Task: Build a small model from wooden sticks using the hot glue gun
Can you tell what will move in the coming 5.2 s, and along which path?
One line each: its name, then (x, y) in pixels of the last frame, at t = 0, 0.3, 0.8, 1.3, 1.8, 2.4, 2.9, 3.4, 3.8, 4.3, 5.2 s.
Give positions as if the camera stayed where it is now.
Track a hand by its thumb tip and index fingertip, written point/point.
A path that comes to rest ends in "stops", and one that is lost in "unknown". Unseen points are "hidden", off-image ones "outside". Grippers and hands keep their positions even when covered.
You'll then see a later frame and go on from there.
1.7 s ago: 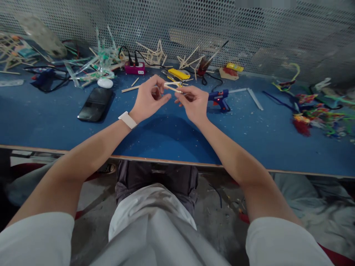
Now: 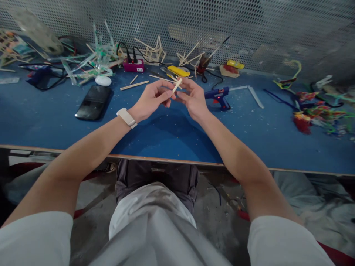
left hand: (180, 89)/(173, 90) (180, 93)/(174, 92) (178, 88)/(172, 92) (174, 87)/(167, 92) (174, 87)/(167, 93) (173, 87)/(169, 91) (170, 85)/(167, 87) (170, 87)/(167, 86) (174, 87)/(169, 87) stops
right hand: (174, 90)/(175, 79) (176, 88)/(173, 84) (174, 87)/(169, 85) (174, 89)/(171, 89) (174, 91)/(170, 89) (174, 91)/(169, 91) (177, 86)/(175, 87) (177, 82)/(176, 89) (177, 84)/(175, 88) stops

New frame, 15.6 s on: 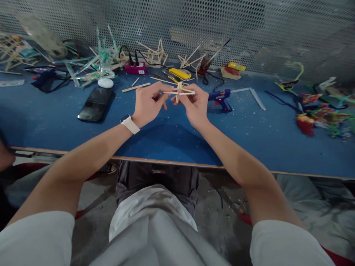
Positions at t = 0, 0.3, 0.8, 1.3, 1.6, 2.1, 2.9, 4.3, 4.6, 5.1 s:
left hand: (171, 92)/(173, 92) (172, 92)/(173, 92) (171, 92)/(172, 92) (171, 93)/(172, 91) (171, 92)/(173, 90) (171, 93)/(173, 90) (172, 93)/(172, 91) (176, 94)/(171, 85) (177, 93)/(172, 91) (182, 96)/(174, 98)
right hand: (178, 93)/(176, 93) (178, 92)/(176, 93) (178, 92)/(176, 93) (177, 91)/(176, 93) (176, 92)/(175, 93) (177, 92)/(176, 93) (178, 92)/(176, 93) (179, 90)/(176, 90) (183, 86)/(177, 86) (182, 87)/(175, 87)

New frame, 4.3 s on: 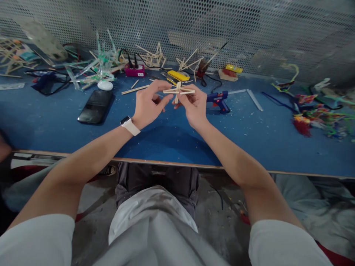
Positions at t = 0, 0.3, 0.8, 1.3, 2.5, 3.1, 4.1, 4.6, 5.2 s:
left hand: (175, 96)/(170, 88) (176, 95)/(171, 93) (181, 98)/(173, 100) (166, 80)/(156, 96) (170, 95)/(171, 92) stops
right hand: (178, 92)/(175, 92) (181, 89)/(176, 89) (180, 89)/(174, 89) (182, 87)/(176, 89) (174, 95)/(170, 94) stops

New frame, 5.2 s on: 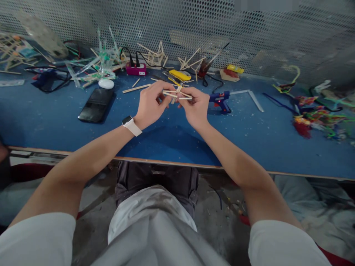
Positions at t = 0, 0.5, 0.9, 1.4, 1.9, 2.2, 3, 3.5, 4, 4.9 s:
left hand: (174, 95)/(175, 92) (175, 94)/(174, 91) (175, 93)/(173, 93) (178, 95)/(175, 89) (179, 97)/(177, 90) (178, 97)/(176, 90) (177, 94)/(173, 93) (178, 95)/(176, 93) (179, 93)/(174, 96) (179, 91)/(172, 100)
right hand: (176, 96)/(173, 93) (174, 97)/(173, 92) (175, 97)/(174, 94) (180, 94)/(176, 93) (179, 90)/(177, 93) (178, 90)/(177, 94) (173, 96)/(176, 95) (178, 92)/(176, 91) (178, 91)/(175, 88) (176, 95)/(175, 93)

